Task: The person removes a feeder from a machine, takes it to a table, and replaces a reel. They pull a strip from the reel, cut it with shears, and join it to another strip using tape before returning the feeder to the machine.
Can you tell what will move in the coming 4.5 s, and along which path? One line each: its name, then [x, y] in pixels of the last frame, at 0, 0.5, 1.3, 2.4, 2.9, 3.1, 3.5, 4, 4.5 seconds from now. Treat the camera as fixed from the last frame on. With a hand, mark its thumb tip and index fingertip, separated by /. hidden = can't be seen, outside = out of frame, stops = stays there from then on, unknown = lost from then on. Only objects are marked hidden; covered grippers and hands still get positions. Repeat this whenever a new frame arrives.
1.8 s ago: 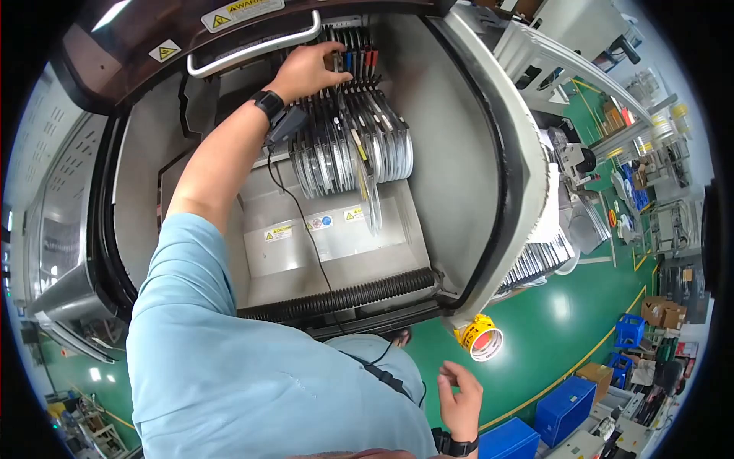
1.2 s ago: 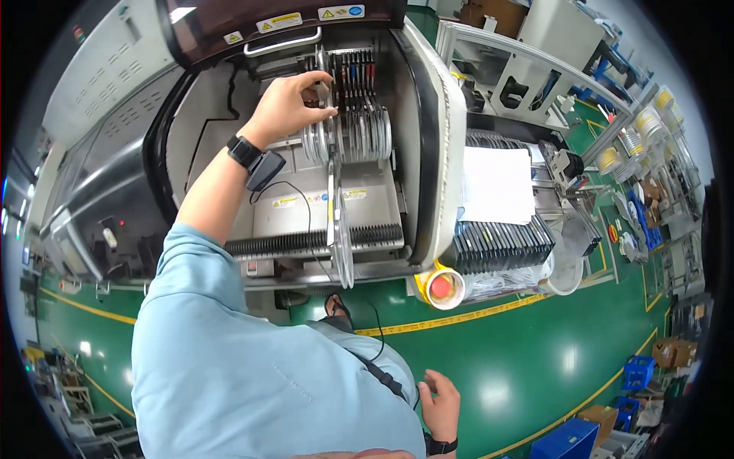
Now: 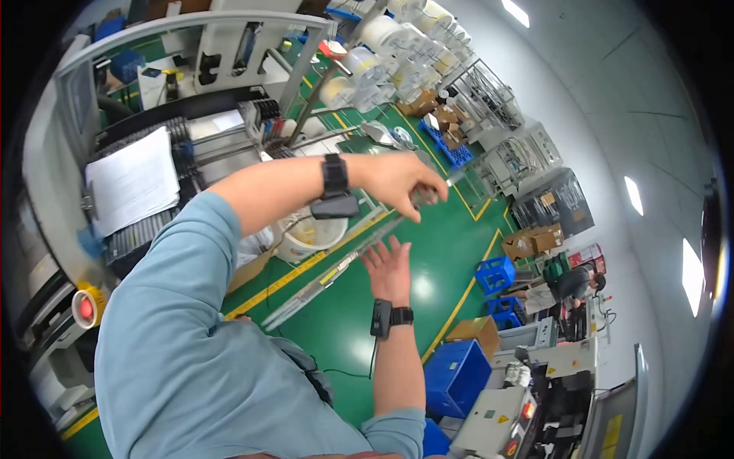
metal tape feeder: [365, 247] [413, 246] [420, 230] [399, 191] [403, 192] [406, 187] stops
white plastic reel: [292, 305] [375, 238] [397, 224] [382, 205] [381, 200] [379, 201] [378, 202] [372, 206] [367, 207]
left hand: [417, 217]/[440, 194] [429, 228]/[454, 213] [381, 180]/[366, 173] [379, 203]/[367, 203] [376, 196]/[366, 197] [375, 198]/[363, 200] [375, 207]/[368, 213] [372, 211]/[366, 214] [366, 212]/[360, 215]
right hand: [408, 242]/[385, 236] [453, 237]/[438, 228] [449, 204]/[439, 202] [407, 183]/[402, 186] [413, 188]/[410, 189] [407, 188]/[406, 181] [401, 196]/[396, 187] stops

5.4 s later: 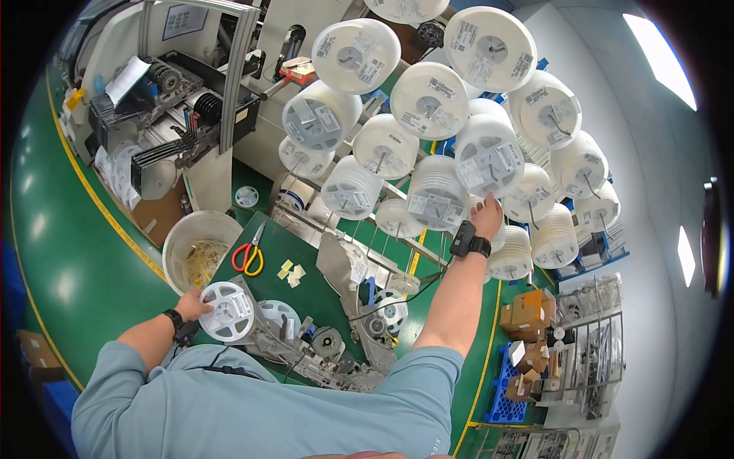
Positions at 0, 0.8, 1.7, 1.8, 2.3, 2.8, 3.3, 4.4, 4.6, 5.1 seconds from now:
white plastic reel: [225, 311] [226, 312] [229, 311] [230, 310] [231, 309] [229, 319] [212, 316] [93, 261] [78, 232] [56, 176]
white labeled component reel: [490, 163] [496, 188] [283, 343] stops
thin carrier tape strip: hidden hidden hidden hidden hidden hidden hidden [117, 273] [96, 237] [63, 178]
left hand: [212, 310]/[206, 302] [212, 311]/[207, 301] [215, 308]/[209, 301] [216, 307]/[209, 301] [218, 305]/[213, 299] [218, 312]/[222, 309] [208, 300]/[217, 305] [92, 238]/[106, 256] [77, 212]/[90, 229] [46, 163]/[61, 173]
right hand: [487, 192]/[489, 193] [505, 216]/[509, 202] [277, 356]/[286, 338] [271, 355]/[276, 335] [271, 358]/[274, 336] [264, 347]/[267, 330] [213, 329]/[219, 319] [83, 274]/[96, 270] [69, 242]/[83, 241] [54, 191]/[61, 191]

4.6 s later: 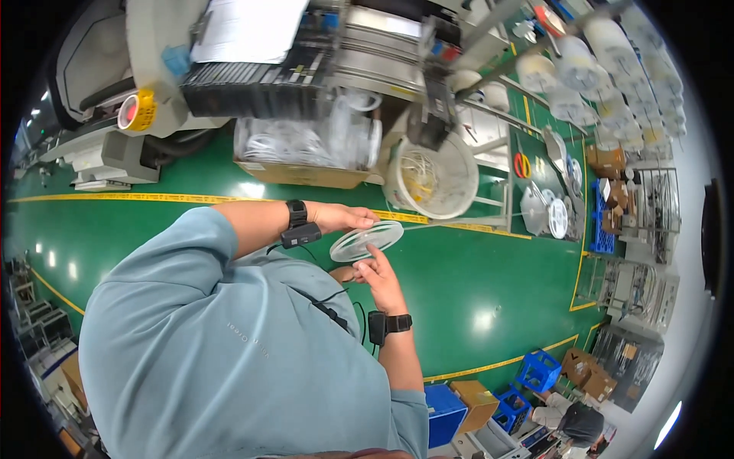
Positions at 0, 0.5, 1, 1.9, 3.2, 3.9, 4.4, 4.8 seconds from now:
white plastic reel: [367, 241] [234, 216] [236, 232] [351, 254] [449, 276] [450, 288] [442, 269] [442, 234]
thin carrier tape strip: [436, 225] [319, 201] [315, 242] [459, 274] [543, 373] [517, 305] [556, 316] [501, 253]
left hand: [372, 221]/[382, 223] [219, 218]/[250, 203] [240, 233]/[262, 213] [382, 254]/[369, 243] [474, 278]/[458, 269] [475, 287]/[457, 277] [466, 265]/[448, 259] [466, 232]/[449, 229]
right hand: [361, 263]/[366, 244] [256, 235]/[255, 223] [318, 237]/[312, 225] [460, 278]/[458, 242] [578, 400]/[585, 371] [507, 305]/[492, 282] [588, 320]/[583, 296] [519, 250]/[503, 235]

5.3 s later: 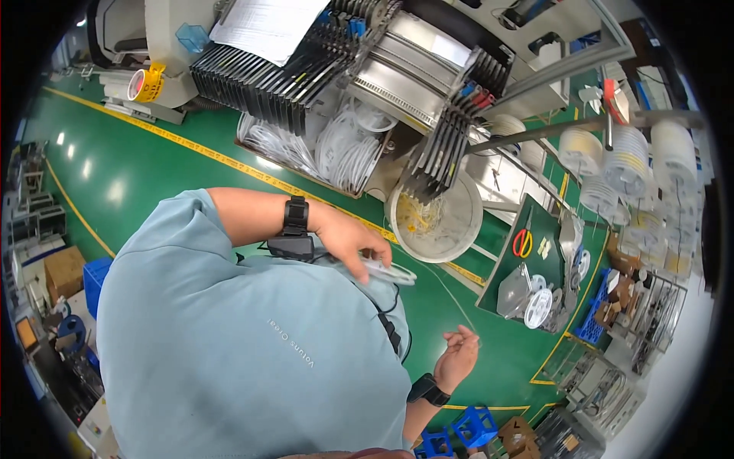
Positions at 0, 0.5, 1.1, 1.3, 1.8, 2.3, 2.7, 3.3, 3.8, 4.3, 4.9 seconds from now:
white plastic reel: [376, 270] [362, 146] hidden hidden hidden hidden hidden hidden hidden hidden hidden
red and yellow scissors: [523, 240] [523, 240] [523, 240] [523, 240] [517, 234] [523, 233] [524, 255] [546, 271] [550, 271] [510, 286] [502, 275]
thin carrier tape strip: [459, 306] [431, 283] [446, 271] [459, 275] [479, 261] [477, 242] [497, 245] [513, 257] [516, 253] [527, 231] [515, 231]
left hand: [365, 276]/[384, 263] [351, 150]/[353, 136] [394, 186]/[390, 176] [458, 270]/[456, 262] [479, 260]/[471, 267] [471, 246]/[480, 227] [490, 243]/[503, 225] [492, 254]/[492, 261] [497, 248]/[493, 256] [509, 231]/[507, 235] [501, 232]/[499, 236]
right hand: [478, 338]/[461, 329] [461, 316]/[444, 312] [454, 309]/[455, 312] [463, 286]/[465, 286] [513, 235]/[519, 229] [518, 238]/[530, 226] [509, 248]/[519, 239] [534, 255]/[549, 255] [542, 254]/[555, 252] [491, 293]/[505, 272] [484, 279]/[503, 259]

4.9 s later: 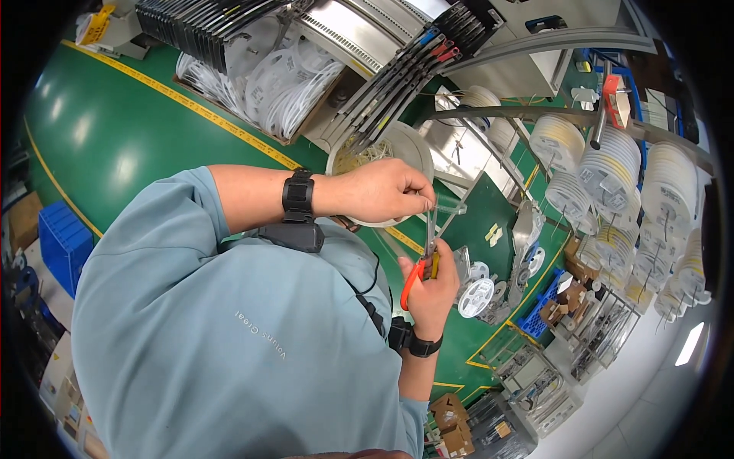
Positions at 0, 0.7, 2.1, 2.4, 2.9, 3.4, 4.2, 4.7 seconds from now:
red and yellow scissors: [424, 259] [417, 263] [417, 263] [417, 263] [417, 261] [415, 262] [410, 268] [469, 310]
thin carrier tape strip: [447, 210] [448, 218] [444, 217] [447, 217] [446, 217] [443, 216] [399, 240] [428, 270]
left hand: [426, 208]/[425, 212] [417, 213]/[417, 217] [415, 210]/[417, 218] [416, 210]/[417, 218] [419, 211]/[417, 216] [418, 213]/[413, 218] [409, 219]/[406, 226] [436, 248]/[432, 255]
right hand: [402, 259]/[431, 241] [396, 263]/[423, 245] [394, 262]/[421, 244] [394, 261]/[421, 244] [395, 261]/[421, 245] [393, 262]/[416, 246] [390, 265]/[403, 250] [462, 298]/[466, 292]

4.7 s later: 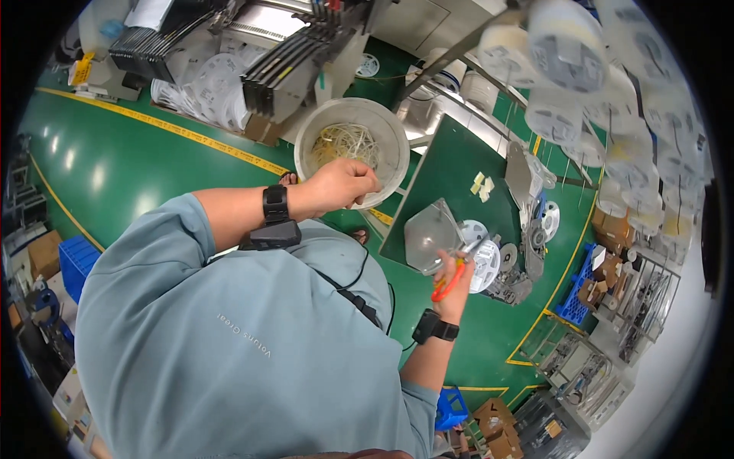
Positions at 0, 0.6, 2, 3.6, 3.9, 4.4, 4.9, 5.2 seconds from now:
white labeled component reel: [482, 266] [468, 254] [314, 192] [343, 108] [247, 136] [168, 177] [161, 185] [284, 135]
red and yellow scissors: [456, 270] [470, 287] [349, 224] [388, 192] [475, 197] [536, 193] [493, 159] [396, 163]
left hand: [376, 184]/[376, 195] [424, 231]/[418, 230] [266, 177]/[291, 181] [261, 127]/[267, 98] [219, 139]/[221, 120] [161, 173]/[162, 160] [172, 138]/[182, 133] [292, 67]/[308, 76]
right hand: [445, 257]/[452, 251] [468, 276]/[471, 280] [346, 212]/[347, 193] [382, 167]/[410, 132] [464, 177]/[486, 157] [522, 169]/[544, 159] [483, 141]/[496, 142] [385, 146]/[399, 126]

